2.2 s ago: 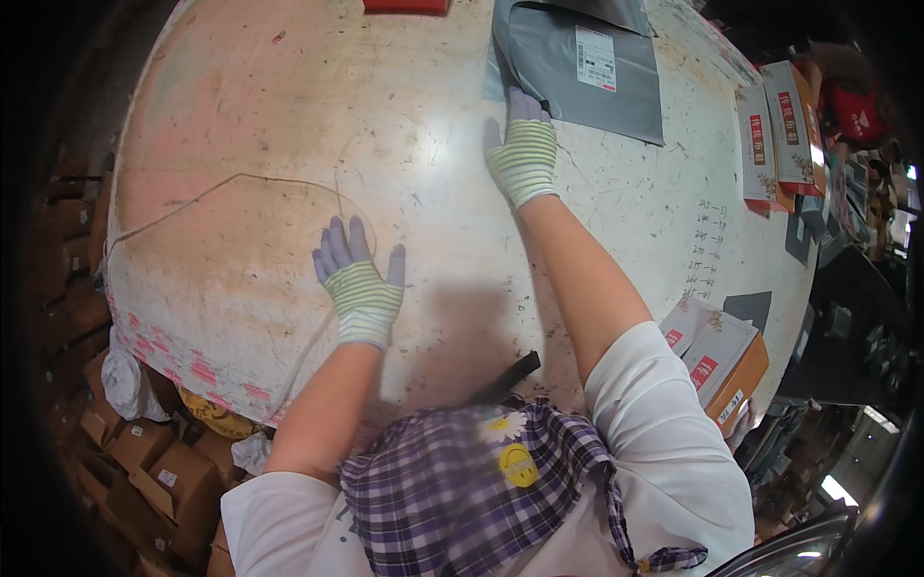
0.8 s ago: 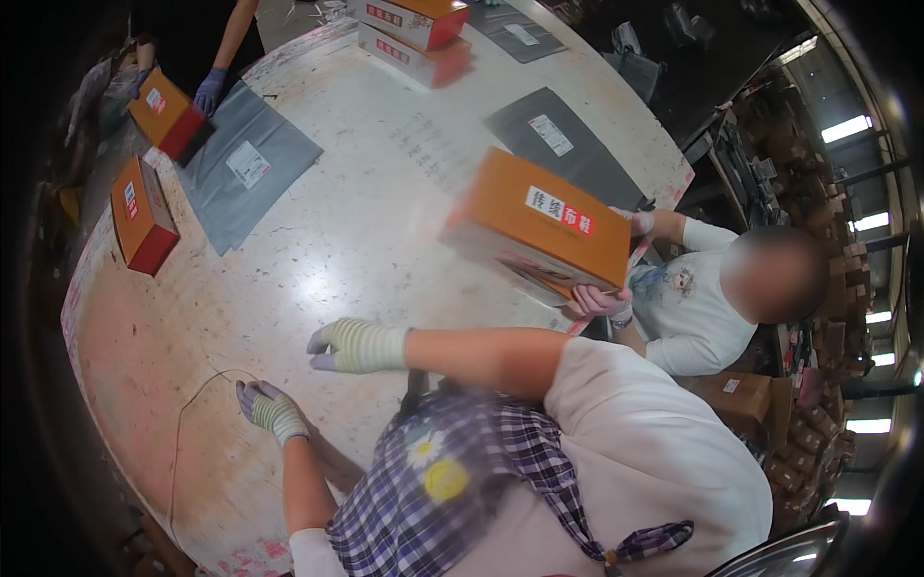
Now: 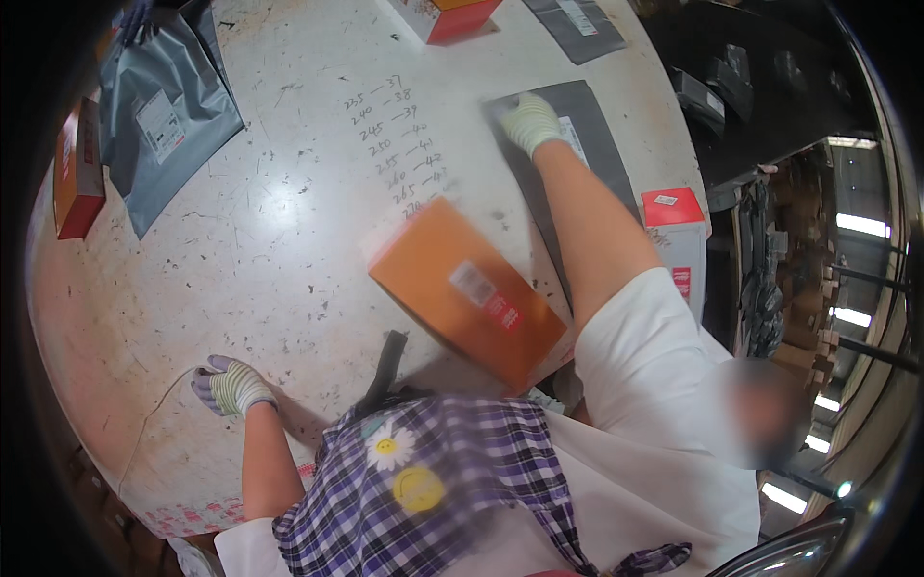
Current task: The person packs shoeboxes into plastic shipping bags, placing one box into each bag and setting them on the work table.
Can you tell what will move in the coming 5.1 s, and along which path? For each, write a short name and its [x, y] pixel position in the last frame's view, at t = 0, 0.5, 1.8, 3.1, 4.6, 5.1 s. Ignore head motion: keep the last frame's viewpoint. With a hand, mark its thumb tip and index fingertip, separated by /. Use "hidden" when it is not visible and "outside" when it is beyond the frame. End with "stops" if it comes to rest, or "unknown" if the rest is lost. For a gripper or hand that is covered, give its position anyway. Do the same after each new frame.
right hand: [493, 114]/[509, 105] [516, 123]/[521, 119] [505, 126]/[528, 91] [503, 128]/[517, 126] [501, 137]/[516, 126] [511, 132]/[517, 129]

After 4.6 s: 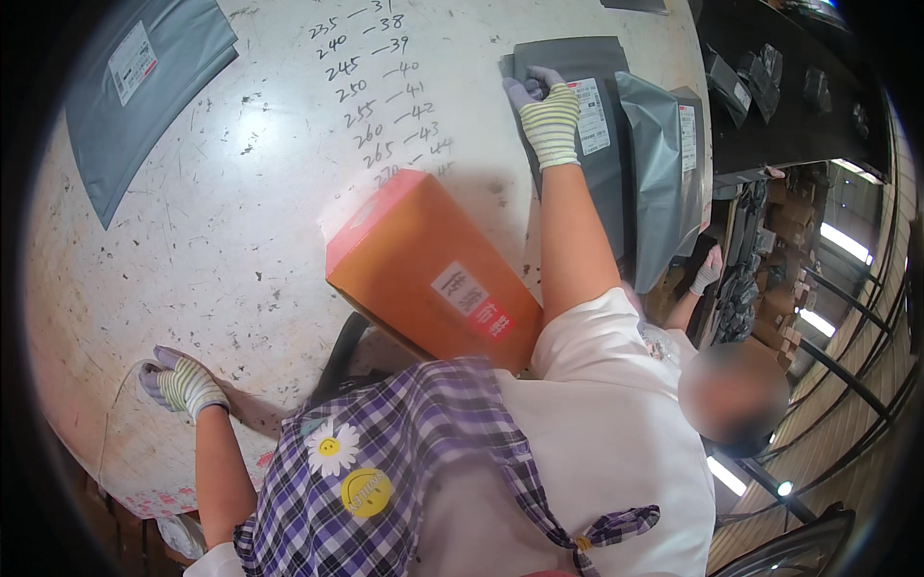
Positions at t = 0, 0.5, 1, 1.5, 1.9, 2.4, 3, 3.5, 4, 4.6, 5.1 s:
left hand: [156, 347]/[146, 366] [156, 347]/[145, 368] [157, 348]/[145, 366] [156, 348]/[145, 367] [157, 347]/[145, 366] [157, 347]/[146, 366] [159, 347]/[146, 365] [161, 345]/[157, 364] [172, 332]/[156, 350] [165, 354]/[151, 370] [164, 352]/[149, 369]
right hand: [508, 85]/[528, 74] [521, 80]/[529, 77] [522, 80]/[530, 77] [516, 81]/[534, 64] [510, 81]/[533, 58] [519, 81]/[539, 66] [515, 81]/[538, 65] [510, 82]/[521, 69] [472, 75]/[491, 70] [320, 144]/[341, 90] [190, 164]/[199, 100]

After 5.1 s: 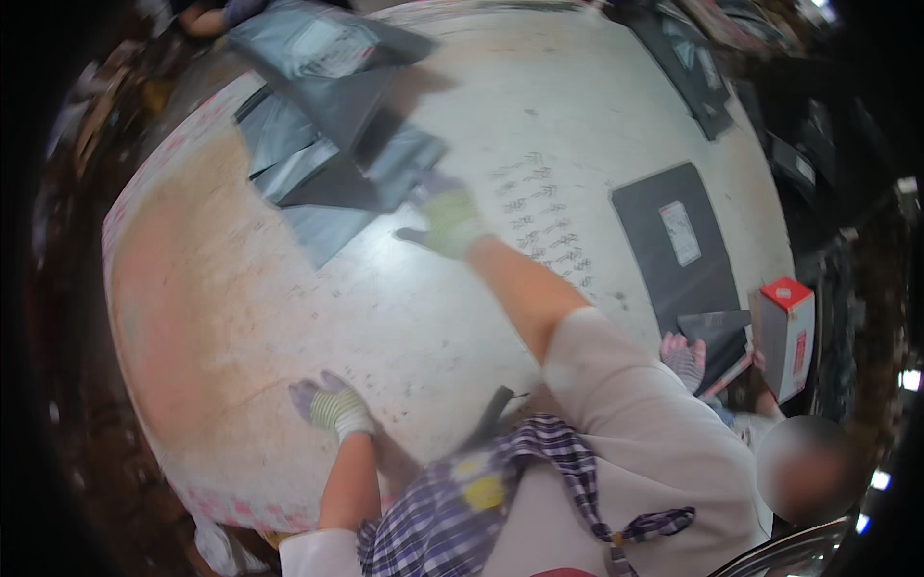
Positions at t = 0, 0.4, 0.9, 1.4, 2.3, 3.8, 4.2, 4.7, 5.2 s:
thin translucent plastic strip: [245, 401] [245, 401] [245, 401] [245, 401] hidden [450, 419] [402, 412] [386, 437] [338, 431]
left hand: [323, 375]/[301, 383] [319, 377]/[297, 385] [313, 377]/[291, 386] [312, 379]/[293, 388] [289, 571]/[288, 569] [202, 546]/[211, 542] outside [357, 568]/[337, 545] [305, 575]/[274, 550]
right hand: [402, 237]/[409, 195] [524, 178]/[548, 155] [555, 147]/[591, 123] [562, 159]/[587, 110] [511, 388]/[505, 312] [429, 466]/[423, 461] [414, 500]/[417, 484] [437, 495]/[414, 479] [415, 518]/[410, 513]

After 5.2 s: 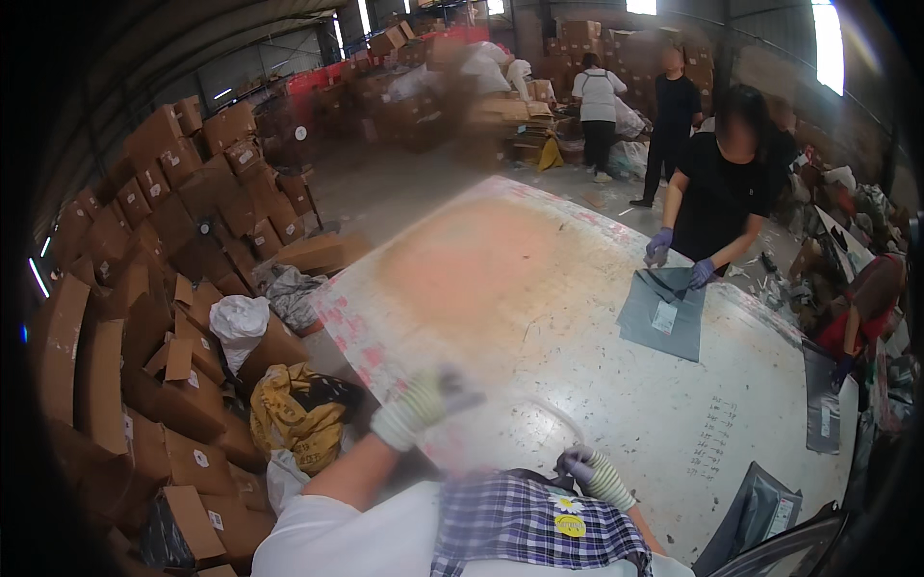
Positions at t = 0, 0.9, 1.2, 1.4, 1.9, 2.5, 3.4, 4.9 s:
thin translucent plastic strip: [546, 408] [502, 420] [532, 402] [568, 439] [486, 440] [394, 410] hidden [310, 485]
white woven sack: [286, 479] [286, 479] [286, 479] [286, 479] [286, 479] [286, 479] [291, 489] [267, 469]
left hand: [484, 406]/[471, 384] [410, 419]/[420, 412] [464, 417]/[454, 416] [517, 453]/[516, 440] [462, 460]/[459, 456] [361, 419]/[368, 394] [296, 515]/[300, 519] [266, 500]/[272, 498]
right hand: [566, 459]/[559, 459] [592, 422]/[594, 401] [539, 452]/[566, 384] [493, 474]/[518, 390] [440, 471]/[444, 407] [377, 420]/[372, 406] [420, 415]/[421, 386] [285, 472]/[301, 472]

